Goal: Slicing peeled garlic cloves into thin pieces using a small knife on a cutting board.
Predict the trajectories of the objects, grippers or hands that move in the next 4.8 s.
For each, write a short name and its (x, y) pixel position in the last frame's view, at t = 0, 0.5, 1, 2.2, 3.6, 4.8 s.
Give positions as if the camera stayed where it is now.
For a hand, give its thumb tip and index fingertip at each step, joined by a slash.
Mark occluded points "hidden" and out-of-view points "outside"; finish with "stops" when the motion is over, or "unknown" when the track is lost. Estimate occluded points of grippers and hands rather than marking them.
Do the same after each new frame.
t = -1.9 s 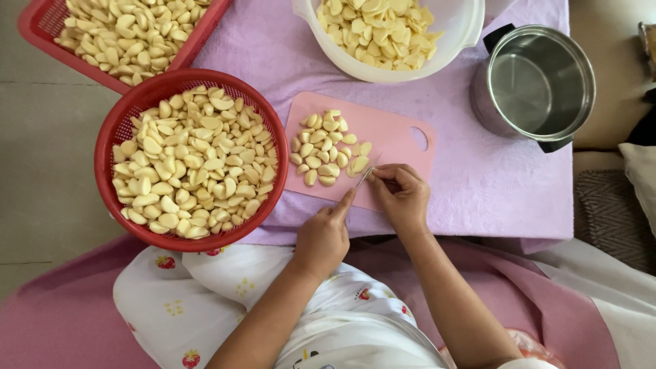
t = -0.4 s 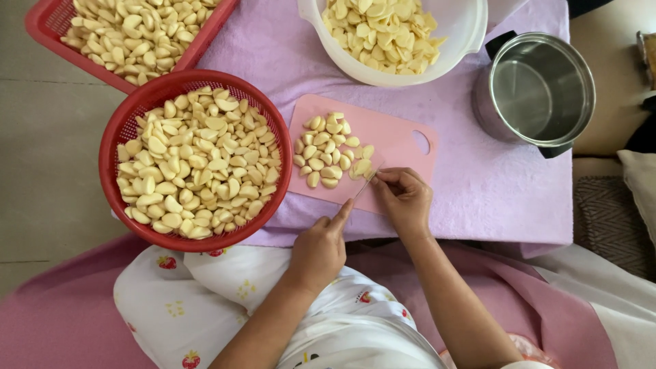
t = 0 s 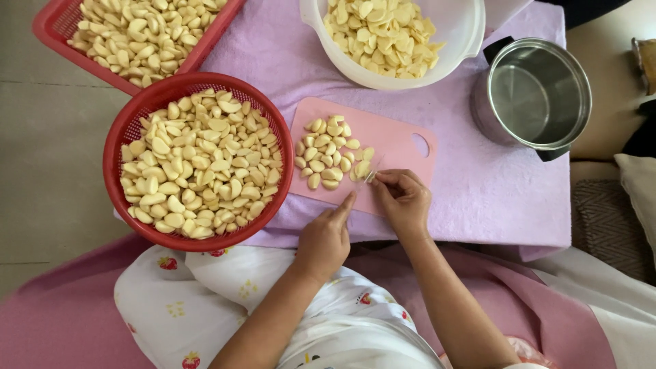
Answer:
small paring knife: (364, 182) (361, 191) (364, 183) (362, 189) (358, 190) (353, 190)
peeled garlic clove: (353, 144) (353, 144) (353, 144) (353, 144) (353, 144) (381, 153)
left hand: (344, 223)/(356, 193) (338, 235)/(352, 203) (344, 223)/(358, 192) (340, 230)/(354, 200) (338, 225)/(351, 197) (334, 224)/(345, 198)
right hand: (375, 180)/(380, 176) (375, 180)/(381, 177) (374, 179)/(380, 177) (376, 179)/(381, 176) (375, 182)/(377, 174) (382, 159)/(384, 147)

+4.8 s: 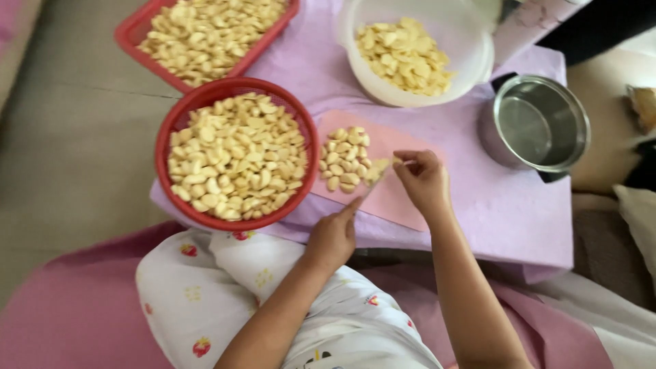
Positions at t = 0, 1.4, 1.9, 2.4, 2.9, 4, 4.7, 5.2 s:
peeled garlic clove: (397, 161) (386, 187) stops
left hand: (350, 221)/(361, 199) (357, 226)/(373, 199) (356, 229)/(372, 203) (360, 224)/(374, 197) (356, 227)/(370, 199) (355, 232)/(369, 206) (359, 234)/(370, 202) (358, 237)/(368, 206)
right hand: (397, 166)/(399, 156) (389, 186)/(395, 183) stops

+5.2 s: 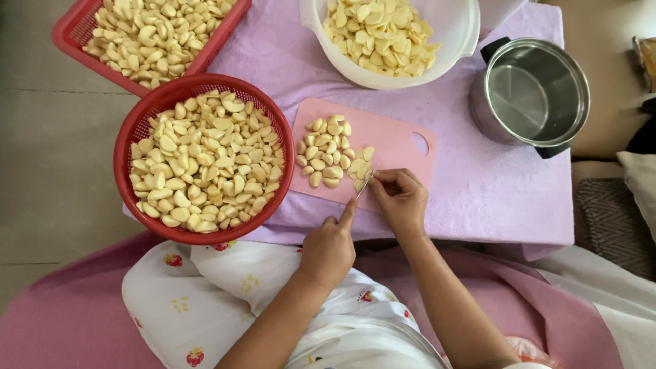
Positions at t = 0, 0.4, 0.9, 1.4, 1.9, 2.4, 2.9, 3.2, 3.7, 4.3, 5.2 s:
bunch of thin garlic slices: (361, 166) (361, 166) (361, 166) (361, 166) (361, 166) (361, 166) (361, 166) (361, 166) (361, 166) (343, 170) (358, 171)
left hand: (345, 235)/(353, 201) (339, 234)/(352, 202) (343, 230)/(356, 198) (343, 231)/(354, 198) (340, 233)/(353, 201) (347, 225)/(359, 193) (347, 228)/(358, 196) (341, 226)/(353, 197) (340, 228)/(354, 197) (338, 223)/(350, 195) (339, 231)/(352, 205)
right hand: (373, 179)/(379, 177) (374, 179)/(379, 177) (374, 179)/(379, 177) (374, 179)/(379, 176) (375, 179)/(380, 176) (374, 177)/(380, 176) (374, 178)/(378, 176) (375, 180)/(380, 177) (370, 183)/(378, 179) (344, 166)/(350, 150) (346, 177)/(352, 153)

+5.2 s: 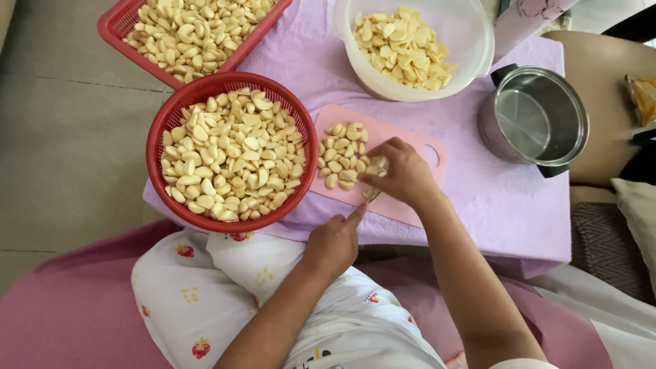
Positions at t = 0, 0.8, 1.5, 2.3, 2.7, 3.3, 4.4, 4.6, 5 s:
small paring knife: (371, 198) (374, 207) (356, 195) (390, 146) (370, 185) (369, 188) (373, 192) stops
bunch of thin garlic slices: (374, 174) (377, 173) (364, 177) (433, 42) (424, 58) hidden hidden hidden hidden
left hand: (352, 231)/(364, 207) (350, 238)/(370, 214) (338, 221)/(354, 198) (339, 187)/(371, 155) (345, 211)/(354, 191) (344, 215)/(352, 195) stops
right hand: (362, 178)/(369, 156) (369, 184)/(372, 165) (357, 184)/(365, 177) (414, 41)/(426, 37) (420, 46)/(427, 46) (410, 57)/(424, 55) (501, 129)/(505, 129) (504, 111)/(505, 124) (526, 124)/(518, 125)

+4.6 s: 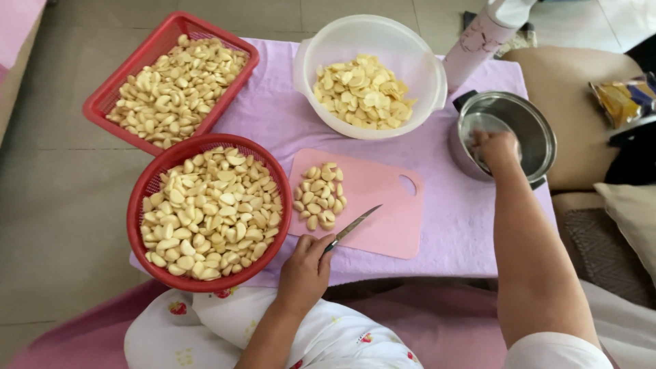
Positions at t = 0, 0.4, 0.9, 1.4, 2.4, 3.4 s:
right hand: (473, 131)/(477, 142) (495, 141)/(488, 142) (470, 124)/(473, 145) (493, 138)/(485, 135) (487, 130)/(478, 122) (547, 116)/(536, 109)

